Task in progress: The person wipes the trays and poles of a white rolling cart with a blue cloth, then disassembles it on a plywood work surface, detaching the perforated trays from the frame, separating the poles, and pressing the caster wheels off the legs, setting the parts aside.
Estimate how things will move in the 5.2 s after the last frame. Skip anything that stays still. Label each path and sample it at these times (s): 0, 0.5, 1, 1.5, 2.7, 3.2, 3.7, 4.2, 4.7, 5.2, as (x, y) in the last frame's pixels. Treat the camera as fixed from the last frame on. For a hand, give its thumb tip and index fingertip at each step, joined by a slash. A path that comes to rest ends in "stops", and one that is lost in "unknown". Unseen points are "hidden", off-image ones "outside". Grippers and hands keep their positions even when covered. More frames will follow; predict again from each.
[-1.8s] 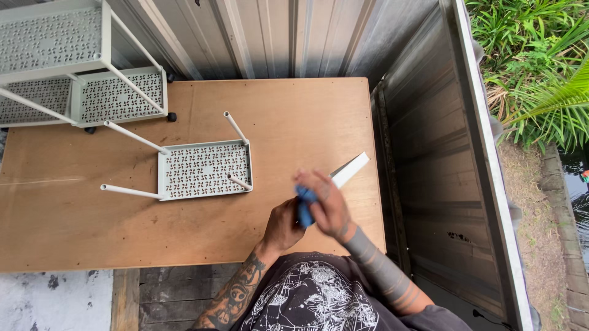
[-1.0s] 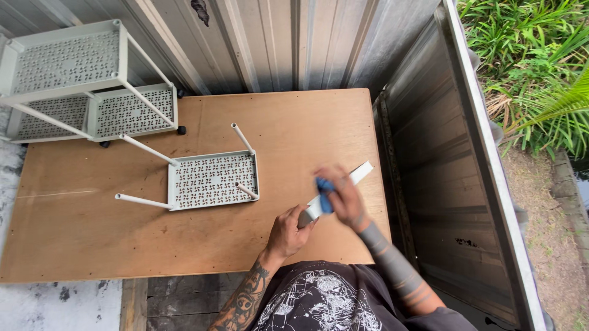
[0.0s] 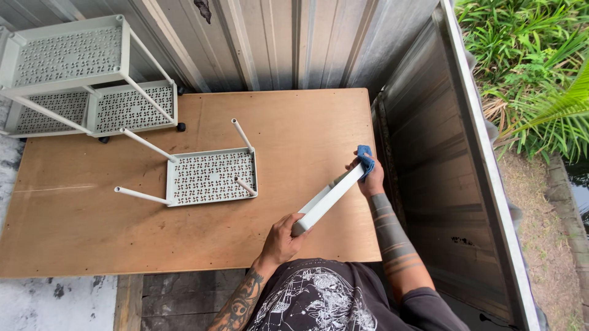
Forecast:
white perforated tray: (329, 196) (343, 177) (331, 187) (341, 190) (334, 189) (332, 184) (327, 184) (320, 194) stops
blue cloth: (365, 161) (306, 199) (347, 163) (357, 169) (320, 195) (301, 203) (300, 204) (334, 176) (357, 156) (349, 165)
left hand: (310, 228)/(304, 214) (312, 218)/(312, 200) (312, 211)/(308, 202) (319, 214)/(316, 206) (307, 218)/(304, 206) (298, 217)/(298, 205) (296, 220)/(296, 204) (300, 224)/(296, 213) stops
right hand: (367, 152)/(357, 151) (312, 193)/(307, 177) (351, 159)/(343, 144) (362, 169)/(353, 151) (328, 194)/(322, 181) (312, 202)/(302, 187) (311, 202)/(301, 186) (337, 171)/(329, 158) (358, 152)/(352, 140) (349, 160)/(342, 150)

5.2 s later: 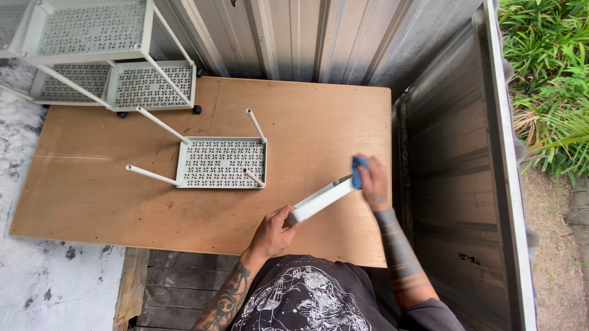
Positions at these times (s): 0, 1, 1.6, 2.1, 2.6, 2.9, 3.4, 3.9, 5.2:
white perforated tray: (327, 195) (320, 188) (321, 194) (314, 197) (322, 190) (321, 192) (326, 196) (324, 187) (310, 207)
blue cloth: (358, 171) (343, 168) (351, 170) (334, 172) (335, 174) (331, 175) (368, 161) (342, 173) (340, 185)
left hand: (300, 223)/(296, 212) (309, 204)/(306, 194) (307, 213)/(308, 201) (311, 217)/(306, 194) (299, 213)/(299, 200) (296, 220)/(296, 208) (300, 225)/(302, 209) (313, 210)/(307, 187) (313, 217)/(315, 202)
right hand: (359, 165)/(354, 155) (347, 162)/(342, 149) (351, 166)/(345, 153) (340, 169)/(334, 162) (339, 171)/(336, 159) (334, 175)/(328, 161) (369, 153)/(362, 153) (346, 169)/(346, 160) (344, 182)/(334, 172)

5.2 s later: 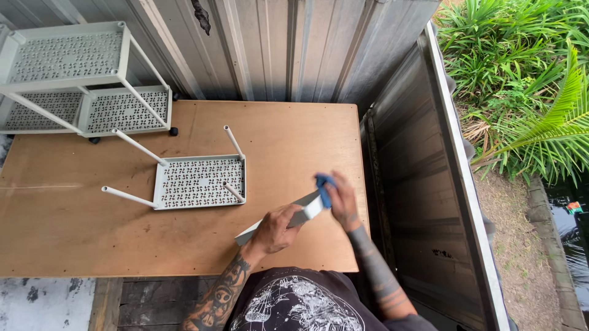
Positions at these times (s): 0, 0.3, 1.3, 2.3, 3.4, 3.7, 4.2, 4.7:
white perforated tray: (296, 212) (308, 191) (299, 185) (303, 175) stops
blue cloth: (324, 188) (360, 191) (337, 170) (272, 209) (324, 172) (283, 198) (267, 204) (290, 180)
left hand: (300, 223)/(300, 208) (300, 199)/(292, 191) (286, 214)/(296, 216) (269, 216)/(272, 188) (273, 214)/(272, 193) (272, 212)/(270, 195) (267, 208)/(266, 187) (272, 206)/(265, 188)
right hand: (327, 185)/(317, 176) (367, 187)/(360, 182) (341, 167)/(341, 167) (279, 215)/(274, 195) (331, 176)/(328, 166) (290, 200)/(282, 194) (276, 206)/(270, 194) (296, 182)/(292, 171)

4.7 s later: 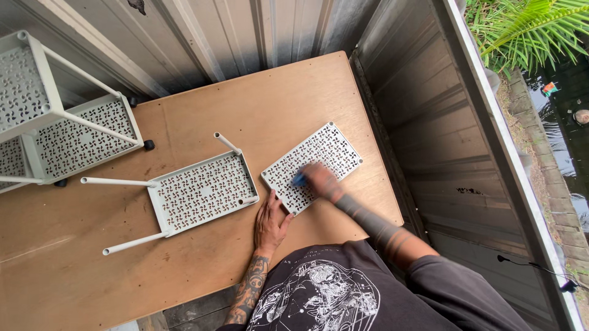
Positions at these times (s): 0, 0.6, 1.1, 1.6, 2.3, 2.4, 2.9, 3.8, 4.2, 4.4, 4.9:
blue cloth: (300, 178) (303, 162) (326, 133) (325, 135) (328, 141) (287, 180) (317, 163) (310, 205) (287, 223) (312, 191) (290, 207)
right hand: (307, 179)/(299, 169) (310, 163)/(302, 159) (330, 136)/(328, 130) (330, 139)/(325, 129) (328, 148)/(321, 142) (296, 182)/(287, 172) (324, 167)/(320, 159) (312, 203)/(303, 199) (301, 214)/(290, 208) (320, 191)/(309, 187) (299, 209)/(289, 202)

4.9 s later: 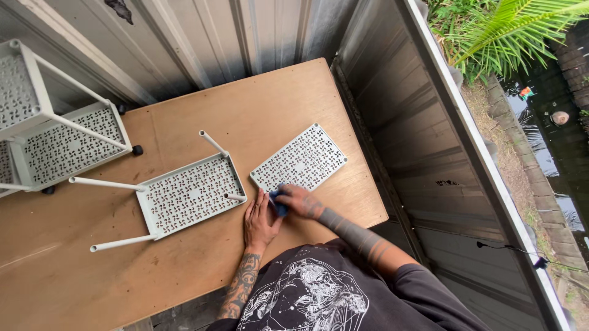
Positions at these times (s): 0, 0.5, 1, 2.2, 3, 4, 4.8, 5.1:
white perforated tray: (299, 165) (299, 165) (299, 165) (299, 165) (299, 165) (299, 165) (297, 184) (302, 184)
blue cloth: (278, 202) (269, 188) (285, 164) (274, 177) (305, 169) (285, 210) (335, 158) (337, 157)
left hand: (282, 217)/(266, 194) (283, 215)/(265, 193) (281, 215)/(265, 194) (281, 215)/(265, 192) (277, 213)/(260, 191) (277, 220)/(262, 196) (268, 200)/(255, 192) (273, 203)/(248, 188)
right hand: (287, 204)/(277, 198) (280, 193)/(270, 185) (295, 173)/(282, 164) (285, 190)/(269, 182) (322, 182)/(307, 174) (298, 227)/(283, 218) (343, 161)/(336, 153) (343, 157)/(336, 147)

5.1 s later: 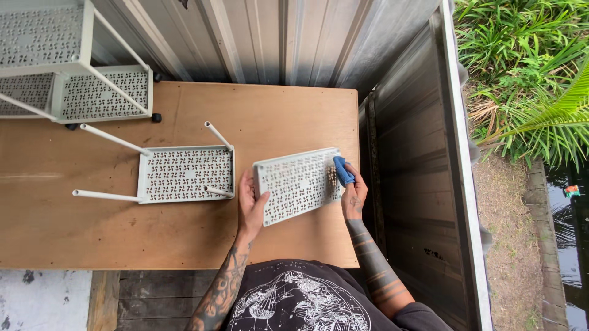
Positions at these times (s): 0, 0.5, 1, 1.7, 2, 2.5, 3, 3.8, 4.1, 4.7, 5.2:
white perforated tray: (300, 185) (306, 191) (319, 197) (319, 199) (318, 201) (312, 205) (322, 198) (319, 200) (310, 207) (305, 202) (305, 201)
blue cloth: (342, 171) (353, 164) (363, 169) (361, 162) (361, 152) (303, 206) (308, 203) (347, 159) (327, 180) (315, 188) (323, 173)
left hand: (267, 192)/(248, 171) (271, 214)/(264, 192) (286, 221)/(284, 200) (282, 227)/(276, 210) (286, 230)/(277, 207) (301, 214)/(303, 205) (297, 216)/(298, 202) (302, 223)/(299, 207) (297, 219)/(294, 205) (295, 214)/(292, 202) (292, 217)/(287, 206)
right hand: (348, 173)/(344, 161) (362, 173)/(353, 154) (370, 175)/(361, 160) (370, 165)/(364, 155) (371, 150)/(365, 141) (305, 215)/(312, 203) (326, 212)/(316, 202) (355, 162)/(347, 152) (340, 181)/(338, 167) (329, 195)/(322, 178) (334, 185)/(326, 167)

